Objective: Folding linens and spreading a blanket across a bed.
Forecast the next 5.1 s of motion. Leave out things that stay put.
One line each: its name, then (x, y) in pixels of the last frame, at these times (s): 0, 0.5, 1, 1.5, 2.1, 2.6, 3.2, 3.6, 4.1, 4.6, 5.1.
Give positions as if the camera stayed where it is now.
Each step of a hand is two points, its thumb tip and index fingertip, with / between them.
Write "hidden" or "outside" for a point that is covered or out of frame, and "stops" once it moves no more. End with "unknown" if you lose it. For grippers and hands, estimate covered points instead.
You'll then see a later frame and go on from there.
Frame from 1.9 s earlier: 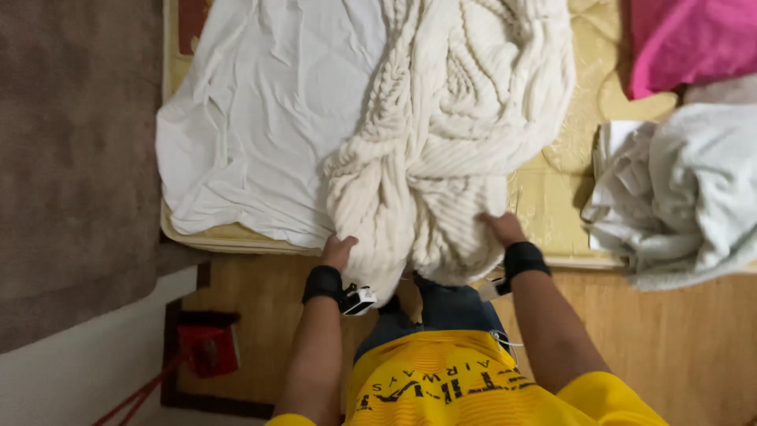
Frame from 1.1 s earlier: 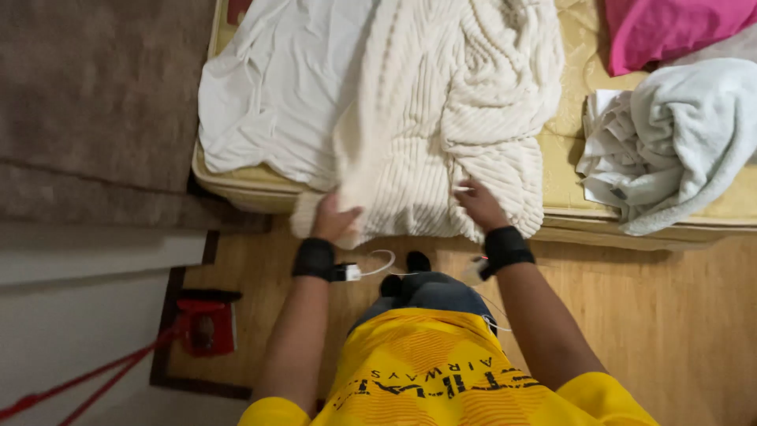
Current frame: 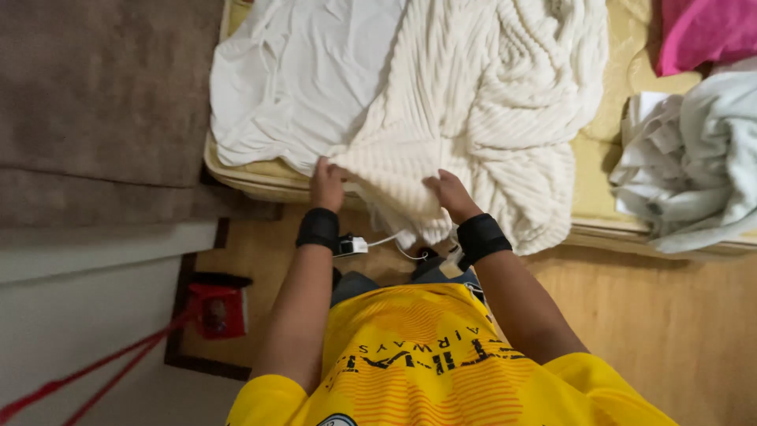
cream ribbed blanket: (479, 101) (364, 141) (349, 98) (376, 73) (388, 86) (381, 116) (381, 116) (405, 119) (395, 125) (406, 91) (404, 100)
left hand: (337, 167)/(333, 157) (158, 161)/(161, 158) (204, 157)/(177, 145) (255, 137)/(233, 125) (254, 139)/(222, 119) (267, 170)/(250, 148) (363, 195)/(365, 176) (438, 200)/(441, 176) (466, 186)/(466, 161) (470, 164)/(457, 129) (507, 158)/(502, 156)
right hand: (428, 181)/(428, 176) (308, 203)/(313, 205) (304, 173)/(308, 177) (320, 150)/(325, 152) (338, 165)/(348, 164) (345, 180)/(352, 177) (410, 226)/(420, 217) (511, 233)/(525, 226) (578, 199)/(570, 194) (532, 193)/(554, 183) (526, 199)/(541, 195)

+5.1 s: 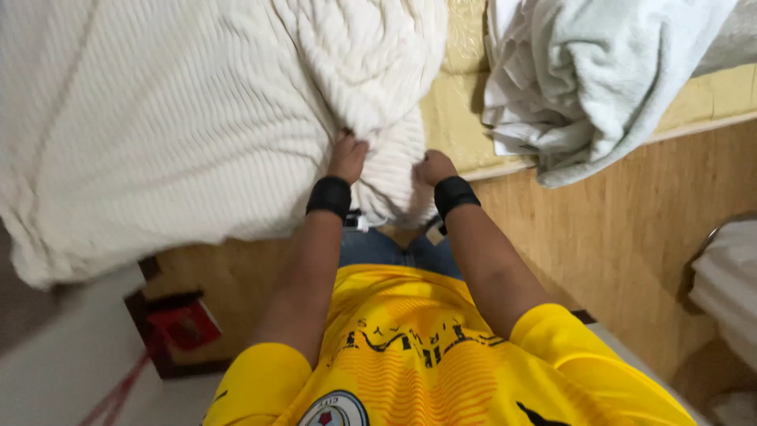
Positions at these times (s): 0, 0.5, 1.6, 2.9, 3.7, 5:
cream ribbed blanket: (213, 118) (301, 136) outside stops
left hand: (365, 141)/(363, 135) (531, 131)/(534, 115) (663, 280)/(675, 254) outside outside unknown
right hand: (413, 164)/(431, 151) (521, 158)/(520, 162) (709, 298)/(731, 282) outside outside unknown

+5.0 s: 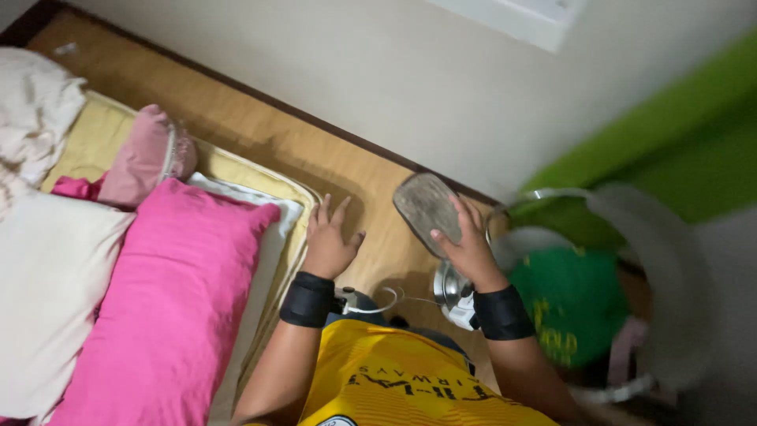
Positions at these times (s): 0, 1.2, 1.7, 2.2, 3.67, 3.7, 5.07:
cream ribbed blanket: (30, 118) (30, 118) (30, 118) (30, 118) (30, 118) (30, 118) outside
left hand: (363, 237)/(347, 199) (260, 69)/(234, 53) (237, 19)/(210, 8) outside outside outside (25, 54)/(33, 72)
right hand: (434, 235)/(452, 198) (288, 23)/outside outside outside outside outside outside

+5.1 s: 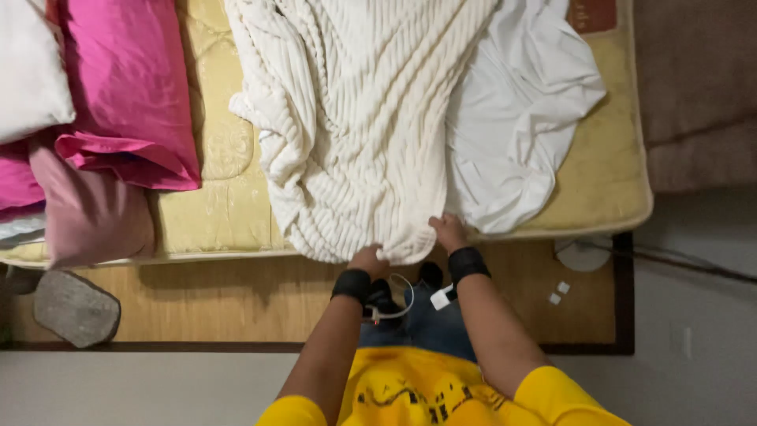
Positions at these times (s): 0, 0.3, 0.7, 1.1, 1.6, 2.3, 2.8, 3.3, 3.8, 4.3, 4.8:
cream ribbed blanket: (355, 106) (360, 101) (377, 107) (368, 108) (370, 116) (365, 112) (456, 132) (452, 153) (451, 157) (449, 168) (456, 169)
left hand: (389, 259)/(382, 244) (402, 258)/(399, 238) (394, 265)/(388, 245) (455, 228)/(441, 217) (441, 230)/(445, 232) (423, 241)/(419, 243) (457, 254)/(452, 253) (418, 268)/(410, 266) (411, 249)/(400, 239) (382, 243)/(381, 236) (352, 261)/(351, 254)
right hand: (429, 219)/(431, 221) (455, 234)/(458, 221) (486, 271)/(487, 267) (459, 263)/(455, 254) (453, 189)/(441, 199) (527, 209)/(524, 199) outside (624, 288)/(625, 289) (505, 224)/(509, 214) (411, 257)/(410, 242) (374, 262)/(373, 248)

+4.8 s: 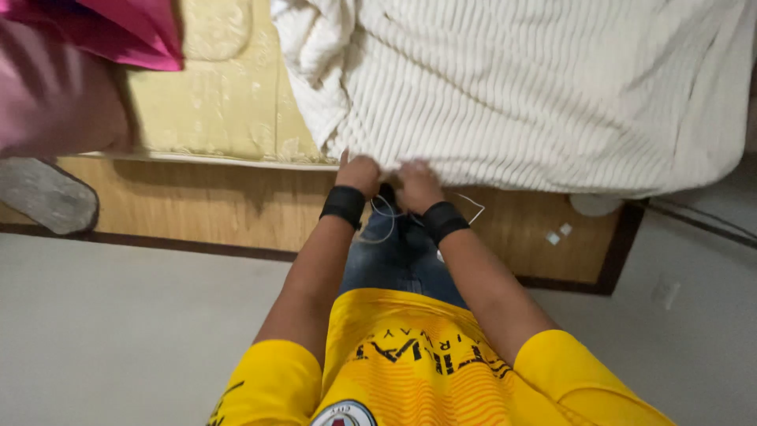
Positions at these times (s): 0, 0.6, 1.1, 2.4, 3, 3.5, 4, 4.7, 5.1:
cream ribbed blanket: (509, 89) (476, 71) (446, 74) (344, 56) (378, 32) (375, 45) (343, 33) outside outside
left hand: (374, 184)/(372, 176) (335, 167)/(340, 159) (299, 151)/(299, 128) (181, 144)/(195, 129) (231, 88)/(244, 76) (176, 115)/(170, 120) (179, 156)/(179, 151) (16, 177)/(8, 153) outside
right hand: (398, 188)/(398, 171) (349, 167)/(354, 166) (298, 146)/(293, 134) (235, 166)/(239, 157) (256, 126)/(252, 94) (253, 142)/(254, 112) (227, 160)/(233, 162) (0, 166)/(6, 156) outside

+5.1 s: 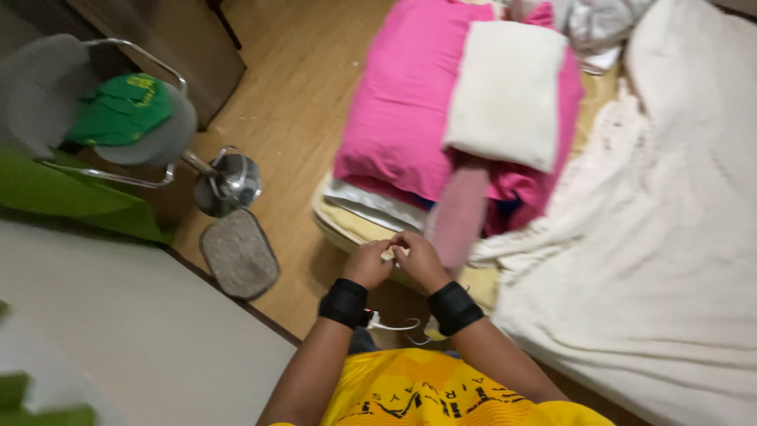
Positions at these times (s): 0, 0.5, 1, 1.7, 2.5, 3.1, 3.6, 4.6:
left hand: (393, 260)/(393, 244) (270, 189)/(273, 172) (277, 115)/(284, 105) (312, 97)/(330, 98) outside outside outside outside
right hand: (395, 247)/(396, 243) (285, 173)/(293, 163) (310, 105)/(317, 104) (342, 114)/(354, 119) outside outside outside outside

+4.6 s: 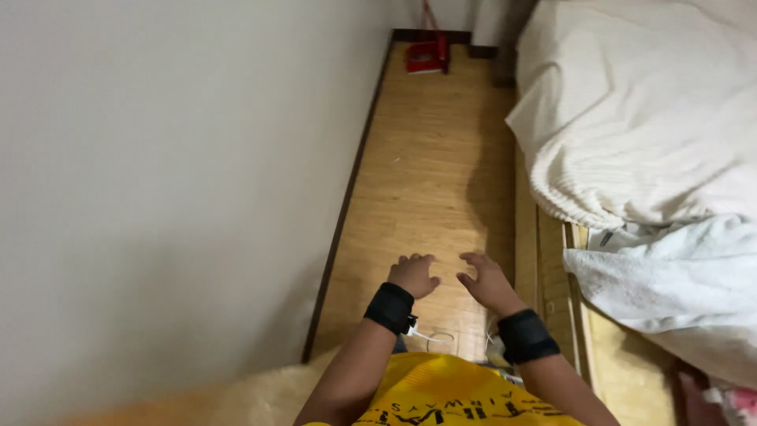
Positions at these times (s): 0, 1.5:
left hand: (439, 282)/(432, 259) (501, 32)/(505, 26)
right hand: (460, 277)/(464, 257) (534, 44)/(543, 40)

